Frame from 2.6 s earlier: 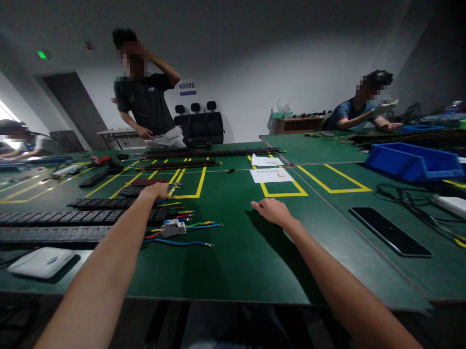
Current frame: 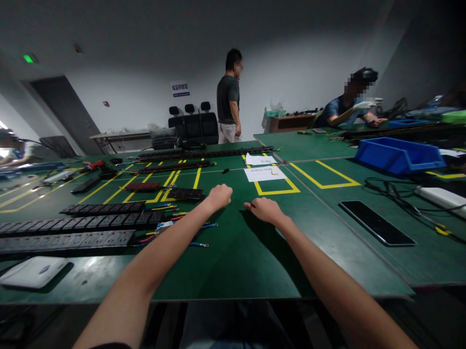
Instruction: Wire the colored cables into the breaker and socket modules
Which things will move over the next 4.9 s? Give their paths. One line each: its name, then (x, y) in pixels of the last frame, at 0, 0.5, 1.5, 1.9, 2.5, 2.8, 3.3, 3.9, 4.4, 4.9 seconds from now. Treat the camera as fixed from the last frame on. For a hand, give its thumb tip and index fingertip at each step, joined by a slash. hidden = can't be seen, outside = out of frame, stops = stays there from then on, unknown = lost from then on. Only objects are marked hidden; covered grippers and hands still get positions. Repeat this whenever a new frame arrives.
short black socket module with colored wires: (185, 195) (188, 193) (201, 203) stops
left hand: (229, 199)/(228, 196) (197, 200)/(205, 190) (220, 207)/(218, 197) (219, 208)/(219, 197) (218, 209)/(218, 197) (218, 208)/(218, 196) (220, 206)/(219, 197) stops
right hand: (245, 204)/(254, 212) (244, 204)/(252, 213) (248, 200)/(251, 200) (246, 202)/(248, 200) (246, 203)/(248, 203) (246, 203)/(247, 203) (246, 203)/(247, 203) (246, 200)/(249, 200) (247, 198)/(250, 203) (247, 195)/(249, 201)

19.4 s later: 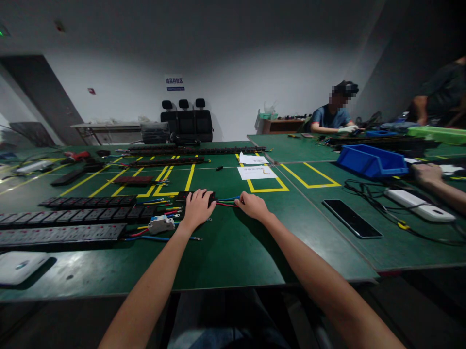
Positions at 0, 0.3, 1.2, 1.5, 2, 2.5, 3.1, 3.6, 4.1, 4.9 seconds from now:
right hand: (236, 200)/(242, 202) (236, 200)/(241, 202) (236, 201)/(241, 202) (236, 201)/(242, 203) (236, 200)/(241, 203) (236, 200)/(241, 203) (238, 197)/(242, 198) (252, 185)/(254, 190) unknown

